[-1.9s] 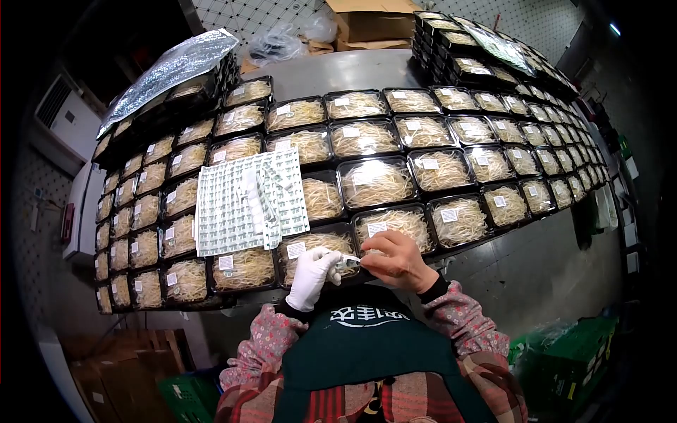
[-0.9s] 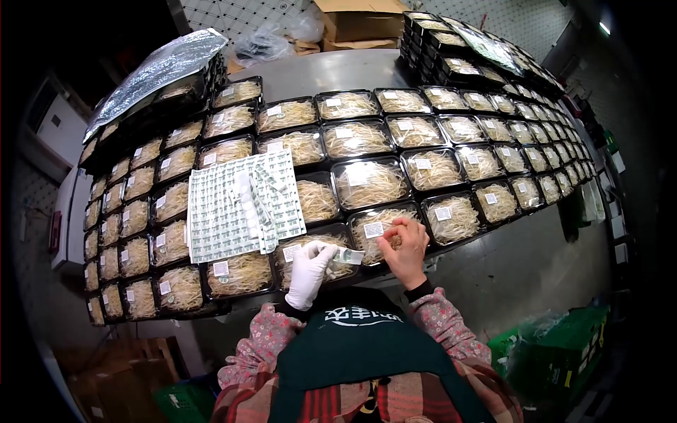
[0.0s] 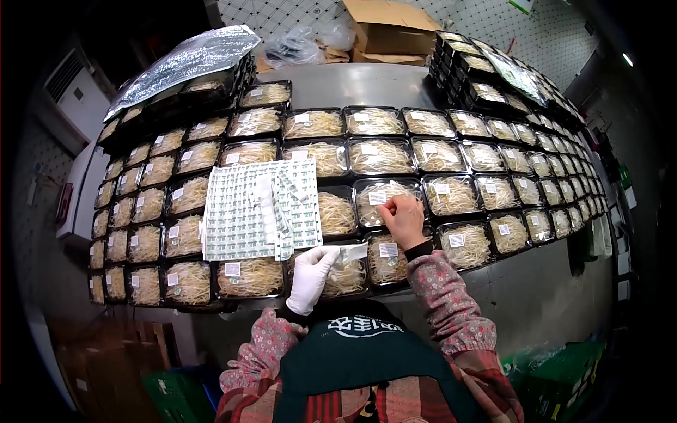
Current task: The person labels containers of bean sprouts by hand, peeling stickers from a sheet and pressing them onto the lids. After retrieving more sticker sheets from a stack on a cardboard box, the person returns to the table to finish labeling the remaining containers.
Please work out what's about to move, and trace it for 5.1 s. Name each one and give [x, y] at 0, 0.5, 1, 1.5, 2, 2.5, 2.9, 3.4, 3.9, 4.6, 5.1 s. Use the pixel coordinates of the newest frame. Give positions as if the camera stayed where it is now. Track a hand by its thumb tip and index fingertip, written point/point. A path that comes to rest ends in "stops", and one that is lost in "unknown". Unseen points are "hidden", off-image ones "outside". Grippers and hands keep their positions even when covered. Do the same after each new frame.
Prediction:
short sticker strip: [352, 253] [347, 258] [333, 246] [335, 229] [323, 234] [339, 234] [254, 273] hidden hidden hidden hidden
sticker strip: [293, 188] [293, 188] [293, 188] [293, 188] [293, 188] [293, 188] [293, 188] [293, 188] [293, 188] [290, 209] [375, 241]
left hand: [336, 250]/[342, 254] [338, 250]/[350, 259] [318, 239]/[329, 248] [308, 230]/[324, 238] [315, 228]/[334, 231] [316, 229]/[330, 232] [223, 273]/[247, 273] [233, 353]/[208, 355] [213, 274]/[210, 262] [274, 222]/[274, 211] [373, 236]/[378, 235]
right hand: [380, 209]/[388, 209] [358, 262]/[352, 249] [348, 238]/[349, 235] [377, 154]/[383, 150] [334, 239]/[326, 229] [340, 209]/[341, 205] [363, 124]/[368, 123] [315, 148]/[317, 144] [299, 183]/[308, 181] [296, 200]/[300, 197] [404, 241]/[405, 231]

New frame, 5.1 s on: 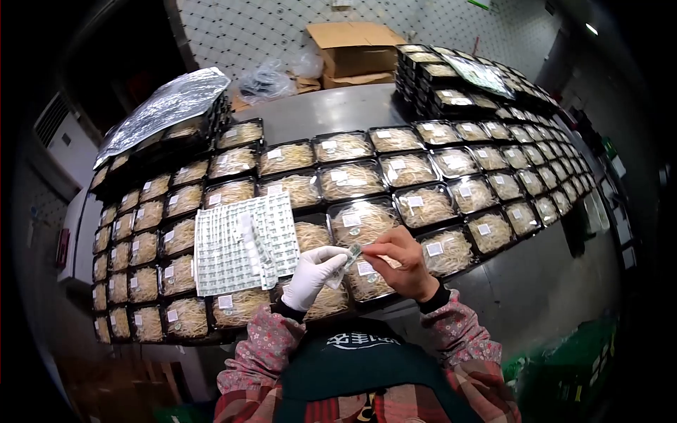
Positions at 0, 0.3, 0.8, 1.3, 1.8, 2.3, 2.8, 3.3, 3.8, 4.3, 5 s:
sticker strip: [347, 261] [379, 274] [387, 274] [394, 267] [399, 279] [396, 277] [384, 269] [379, 278] [386, 281] [377, 277] [384, 267]
left hand: [343, 257]/[348, 255] [383, 269]/[383, 273] [386, 268]/[389, 273] [396, 265]/[399, 260] [402, 272]/[396, 242] [395, 279]/[395, 279] [387, 273]/[384, 274] [383, 270]/[385, 270] [392, 268]/[387, 274] [380, 264]/[374, 273] [383, 253]/[382, 263]
right hand: [369, 257]/[367, 248] [402, 276]/[392, 271] [460, 254]/[461, 254] [450, 252]/[462, 240] [409, 278]/[413, 260] [406, 273]/[405, 270] [395, 270]/[391, 255] [392, 270]/[390, 260] [397, 266]/[395, 263] [430, 208]/[432, 206] [417, 210]/[414, 186]

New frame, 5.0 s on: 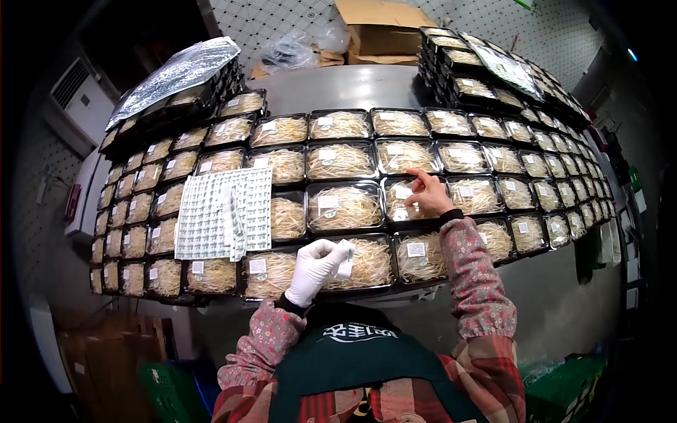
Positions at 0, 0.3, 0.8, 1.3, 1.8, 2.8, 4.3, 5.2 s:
sticker strip: [346, 260] [335, 257] [326, 246] [350, 234] [368, 225] hidden hidden hidden
long sticker strip: hidden hidden hidden hidden hidden hidden [281, 175] [425, 218]
left hand: [345, 246]/[344, 256] [331, 245]/[330, 256] [319, 251]/[320, 244] [346, 230]/[346, 232] [362, 228]/[353, 239] [249, 334]/[231, 342] [255, 198]/[231, 169] [398, 228]/[396, 213]
right hand: [406, 203]/[408, 176] [346, 250]/[343, 220] [327, 238]/[326, 230] [363, 224]/[358, 204] [381, 217]/[379, 217] [395, 158]/[390, 135] [313, 176]/[319, 186] [456, 220]/[450, 205]

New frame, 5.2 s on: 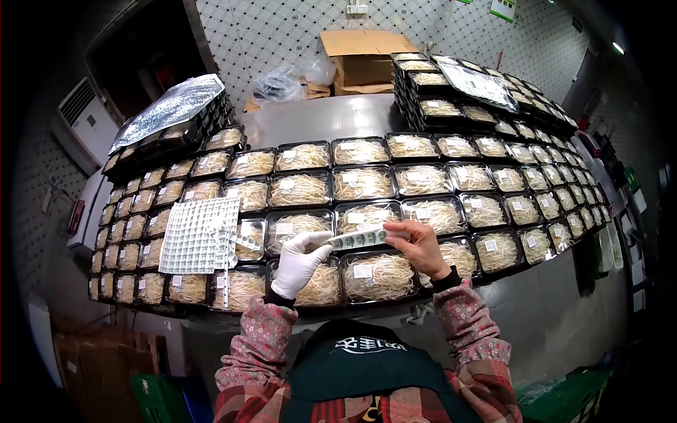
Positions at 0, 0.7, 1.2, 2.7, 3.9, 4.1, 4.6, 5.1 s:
long sticker strip: [358, 239] [330, 244] [327, 220] [332, 238] [295, 233] [282, 229] [266, 217] [274, 218]
left hand: [330, 249]/[330, 235] [318, 225]/[319, 223] [287, 223]/[261, 199] [306, 238]/[306, 239] [287, 228]/[292, 237] [273, 222]/[280, 230] [261, 213]/[268, 222] [271, 218]/[269, 221]
right hand: [390, 240]/[385, 226] [346, 217]/[351, 175] [361, 230]/[358, 214] [368, 236]/[364, 228] [302, 239]/[304, 236] [287, 231]/[287, 226] [272, 218]/[268, 213] [278, 217]/[279, 212]

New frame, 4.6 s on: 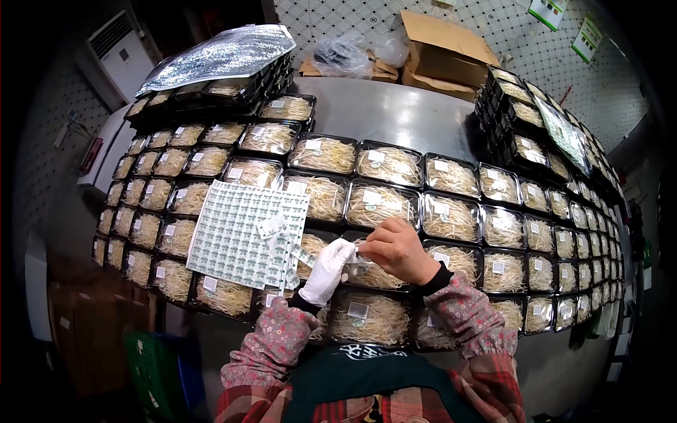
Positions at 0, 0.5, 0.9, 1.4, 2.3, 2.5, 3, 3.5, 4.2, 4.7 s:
long sticker strip: [358, 252] [368, 255] [367, 253] [386, 256] [428, 256] [467, 268] [518, 290] [527, 298] [512, 305] [507, 314]
left hand: [350, 244]/[356, 254] [362, 251]/[357, 252] [362, 251]/[357, 240] [350, 246]/[350, 239] [396, 255]/[398, 244] [428, 281]/[439, 270] [497, 293]/[499, 284] [507, 299]/[511, 289] [494, 310]/[499, 296] [491, 316]/[491, 309]
right hand: [367, 255]/[364, 250] [374, 256]/[377, 252] [378, 261]/[376, 255] [455, 174]/[455, 176] [455, 261]/[454, 242] [489, 273]/[487, 258] [538, 292]/[535, 281] [546, 297]/[544, 290] [529, 297]/[524, 297] [528, 310]/[521, 300]

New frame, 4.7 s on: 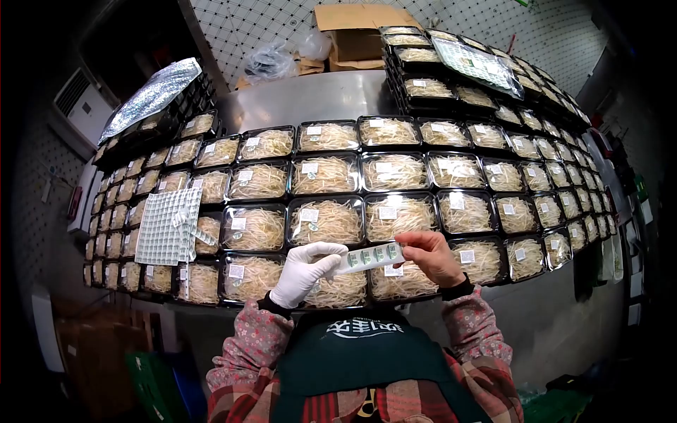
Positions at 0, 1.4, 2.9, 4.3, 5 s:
long sticker strip: [369, 257] [356, 263] [372, 193] [405, 239] [391, 230]
left hand: [338, 259]/[342, 252] [340, 262]/[337, 259] [339, 199]/[340, 198] [390, 229]/[387, 238] [387, 234]/[385, 231]
right hand: [407, 251]/[395, 239] [364, 261]/[357, 245] [446, 136]/[459, 131] [429, 221]/[429, 219] [473, 184]/[478, 186]

